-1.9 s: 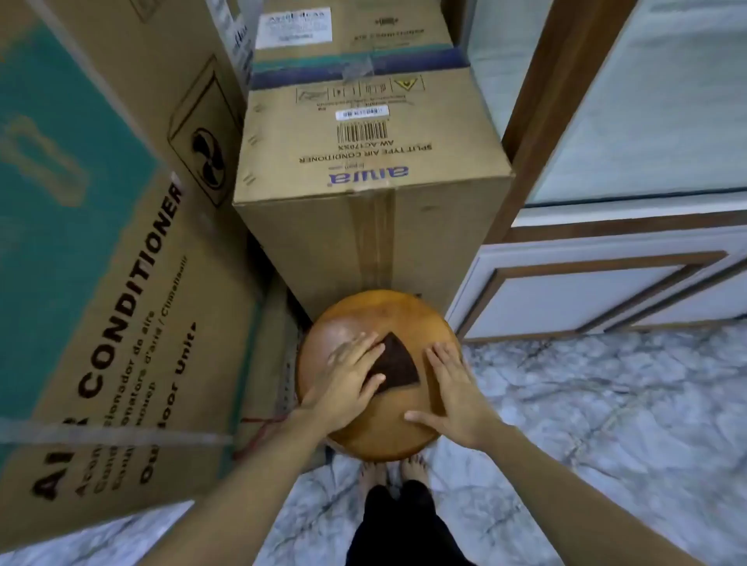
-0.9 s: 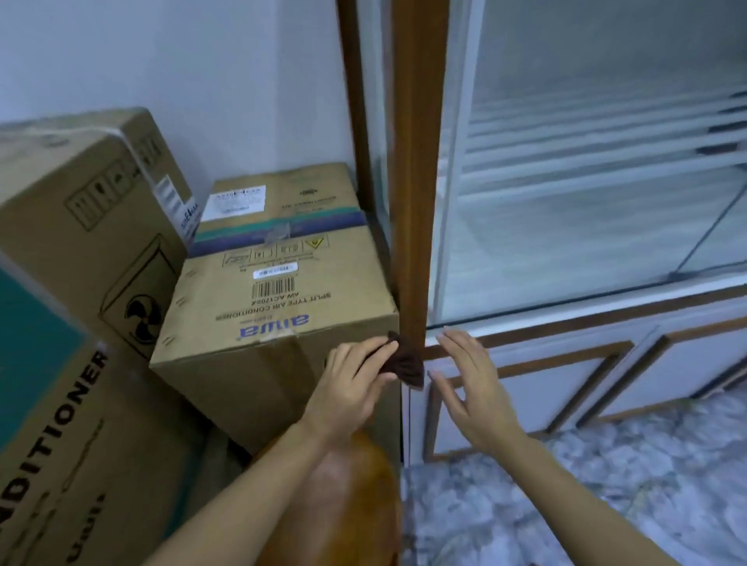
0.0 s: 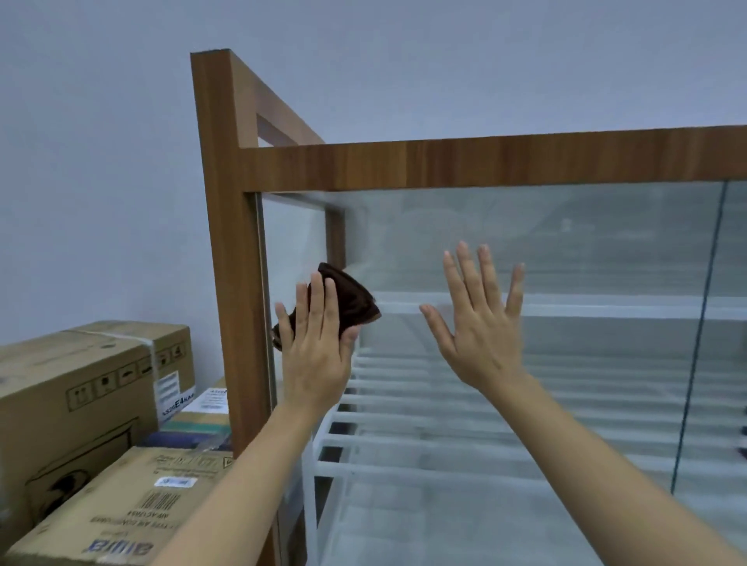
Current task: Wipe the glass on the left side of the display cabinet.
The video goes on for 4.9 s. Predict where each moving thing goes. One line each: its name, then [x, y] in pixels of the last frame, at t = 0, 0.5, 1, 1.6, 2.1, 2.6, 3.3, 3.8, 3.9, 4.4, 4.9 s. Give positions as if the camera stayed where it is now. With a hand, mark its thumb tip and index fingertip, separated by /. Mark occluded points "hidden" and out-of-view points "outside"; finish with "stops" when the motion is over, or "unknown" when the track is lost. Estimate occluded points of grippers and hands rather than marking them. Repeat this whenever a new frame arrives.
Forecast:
dark brown cleaning cloth: [330, 306] [321, 310] [356, 295] [422, 245] [549, 298] [618, 364] [635, 246] [508, 237] [487, 328] [372, 357] [328, 409]
left hand: [350, 324]/[326, 283] [338, 321]/[323, 286] [377, 295]/[367, 253] [465, 284]/[458, 238] [571, 319]/[586, 279] [623, 365]/[660, 338] [655, 265]/[678, 225] [524, 269]/[525, 228] [501, 348]/[515, 309] [392, 387]/[394, 347] [349, 427]/[346, 387]
right hand: [430, 302]/[456, 253] [429, 300]/[455, 250] [551, 281]/[582, 228] [627, 299]/[663, 250] [655, 308]/[691, 258] [728, 303]/outside [743, 309]/outside [586, 333]/[617, 286] [560, 344]/[585, 300] [475, 334]/[500, 291] [477, 346]/[505, 306]

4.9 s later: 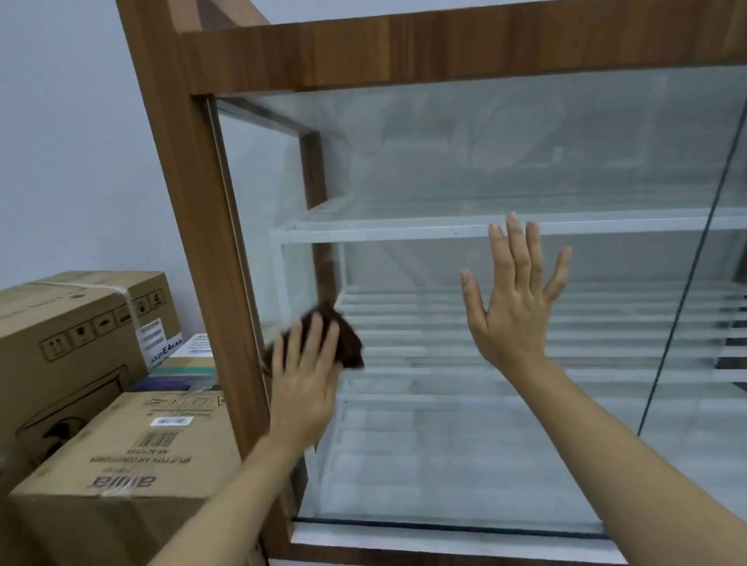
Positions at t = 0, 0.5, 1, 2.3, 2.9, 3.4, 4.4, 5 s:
dark brown cleaning cloth: [315, 343] [314, 369] [330, 385] [432, 405] [466, 425] [501, 415] [599, 502] [613, 496]
left hand: [338, 359]/[333, 320] [343, 404]/[333, 368] [356, 398]/[345, 365] [449, 409]/[470, 388] [489, 429]/[495, 403] [526, 417]/[534, 390] [609, 513]/[643, 499] [611, 507]/[651, 500]
right hand: [470, 270]/[501, 224] [414, 364]/[428, 326] [413, 364]/[429, 328] [526, 471]/[546, 436] [577, 485]/[597, 446] [626, 485]/[663, 449] [681, 511]/[684, 465] [687, 479]/[692, 439]

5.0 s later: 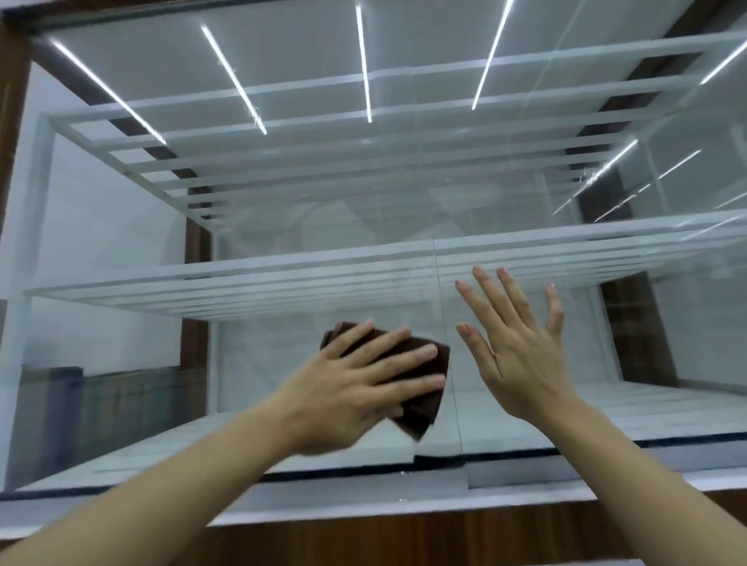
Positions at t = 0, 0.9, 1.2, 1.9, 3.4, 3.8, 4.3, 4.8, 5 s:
dark brown cleaning cloth: [391, 373] [341, 11] [398, 63] [462, 7] [623, 21] [689, 48] [719, 5] [676, 58] [643, 45]
left hand: [398, 400]/[436, 367] [368, 36]/[368, 3] [423, 77]/[426, 45] [500, 26]/[484, 4] [640, 33]/[658, 4] [702, 62]/[732, 29] [739, 11]/outside [701, 76]/[703, 43] [663, 66]/[658, 29]
right hand: [466, 323]/[464, 282] [445, 48]/[449, 24] [465, 51]/[464, 27] [620, 17]/outside [707, 2]/outside outside outside outside [740, 53]/[735, 25]

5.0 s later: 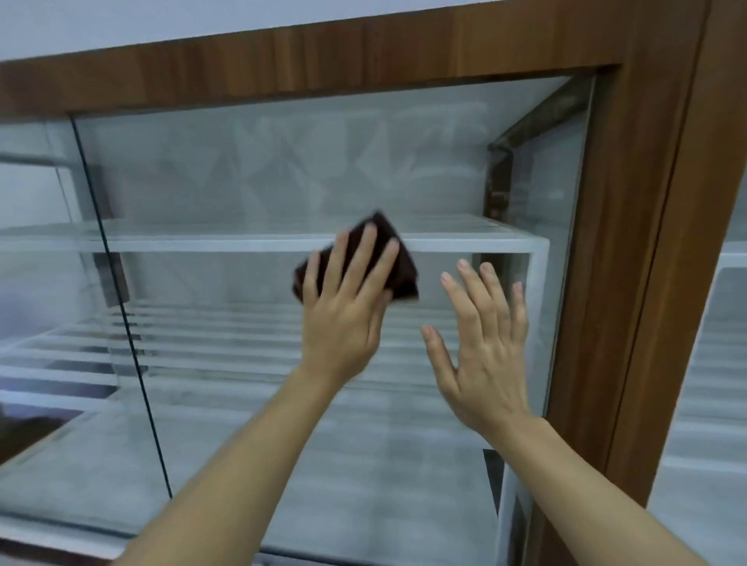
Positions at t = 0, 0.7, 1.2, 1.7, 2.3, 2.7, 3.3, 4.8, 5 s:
dark brown cleaning cloth: [358, 264] [217, 346] [172, 343] [194, 423] [221, 436] [238, 439] [317, 466] [443, 527] [449, 497]
left hand: [381, 288]/[383, 242] [239, 336]/[213, 298] [195, 345]/[171, 315] [220, 437]/[210, 405] [257, 456]/[254, 425] [269, 452]/[270, 423] [351, 490]/[362, 467] [459, 546]/[487, 529] [460, 516]/[494, 501]
right hand: [432, 321]/[455, 270] [315, 341]/[332, 299] [307, 347]/[320, 307] [304, 417]/[318, 379] [345, 515]/[368, 478] [347, 518]/[369, 483] [419, 560]/[448, 517] [509, 557]/[547, 526] [510, 561]/[546, 526]

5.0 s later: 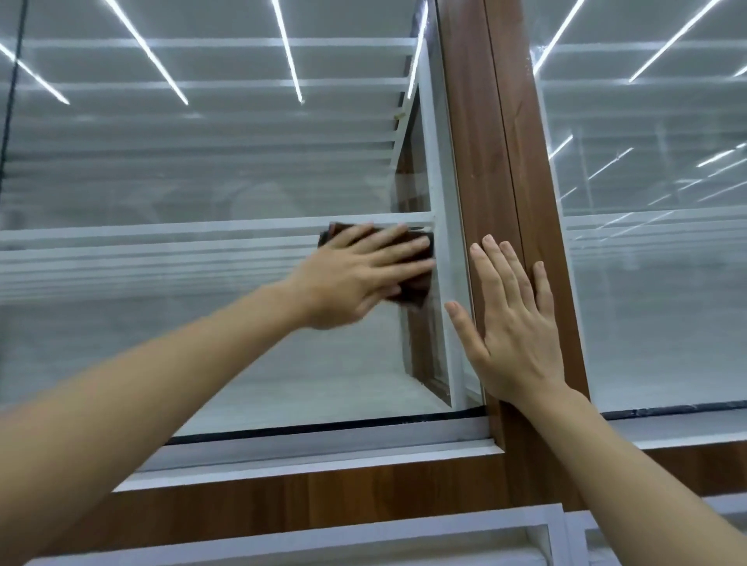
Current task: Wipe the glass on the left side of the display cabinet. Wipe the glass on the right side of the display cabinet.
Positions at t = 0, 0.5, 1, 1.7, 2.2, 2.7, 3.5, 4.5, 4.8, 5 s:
dark brown cleaning cloth: [381, 261] [398, 338] [282, 398] [146, 381] [101, 370] [264, 186] outside [575, 4] [608, 63] outside
left hand: [396, 283]/[428, 254] [414, 370]/[440, 333] [303, 421]/[332, 375] [192, 385]/[184, 330] [143, 369]/[127, 322] [277, 186]/[296, 161] outside outside [623, 79]/[621, 43] outside
right hand: [455, 300]/[480, 246] [459, 299]/[480, 251] [392, 410]/[402, 354] [277, 408]/[292, 347] [282, 402]/[297, 344] [341, 226]/[355, 197] outside [672, 20]/outside [691, 10]/outside [688, 14]/outside

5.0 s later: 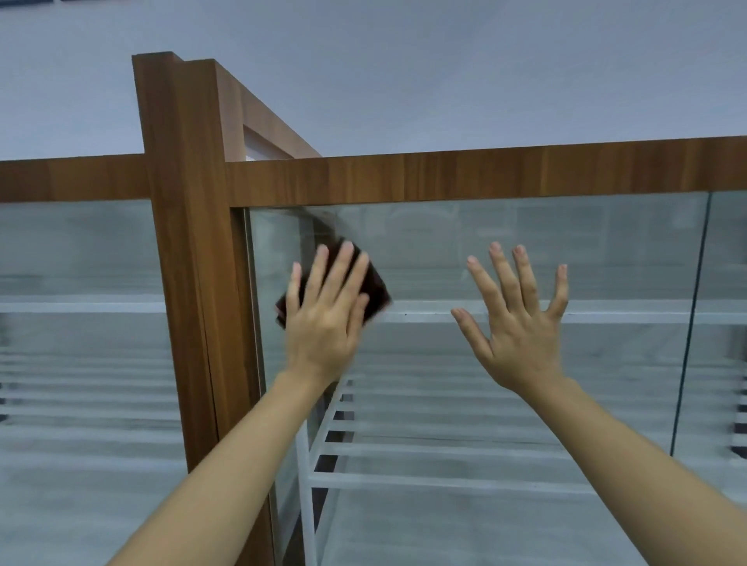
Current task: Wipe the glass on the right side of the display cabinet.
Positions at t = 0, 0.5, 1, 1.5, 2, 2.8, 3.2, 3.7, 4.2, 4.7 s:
dark brown cleaning cloth: [335, 289] [388, 252] [498, 272] [570, 339] [646, 393] [401, 322] [334, 336] [302, 391] outside [404, 475]
left hand: [360, 289]/[355, 251] [424, 276]/[428, 236] [523, 283]/[537, 243] [583, 366]/[626, 338] [656, 399]/[699, 373] [432, 325]/[403, 285] [362, 334]/[335, 299] [325, 388]/[291, 357] outside [440, 517]/[440, 484]
right hand: [459, 304]/[479, 254] [538, 302]/[563, 256] [675, 321]/[709, 267] [695, 317]/outside [727, 351]/outside [566, 402]/[585, 361] [425, 402]/[435, 359] [424, 408]/[437, 371] [434, 563]/[446, 526] [503, 522]/[523, 486]

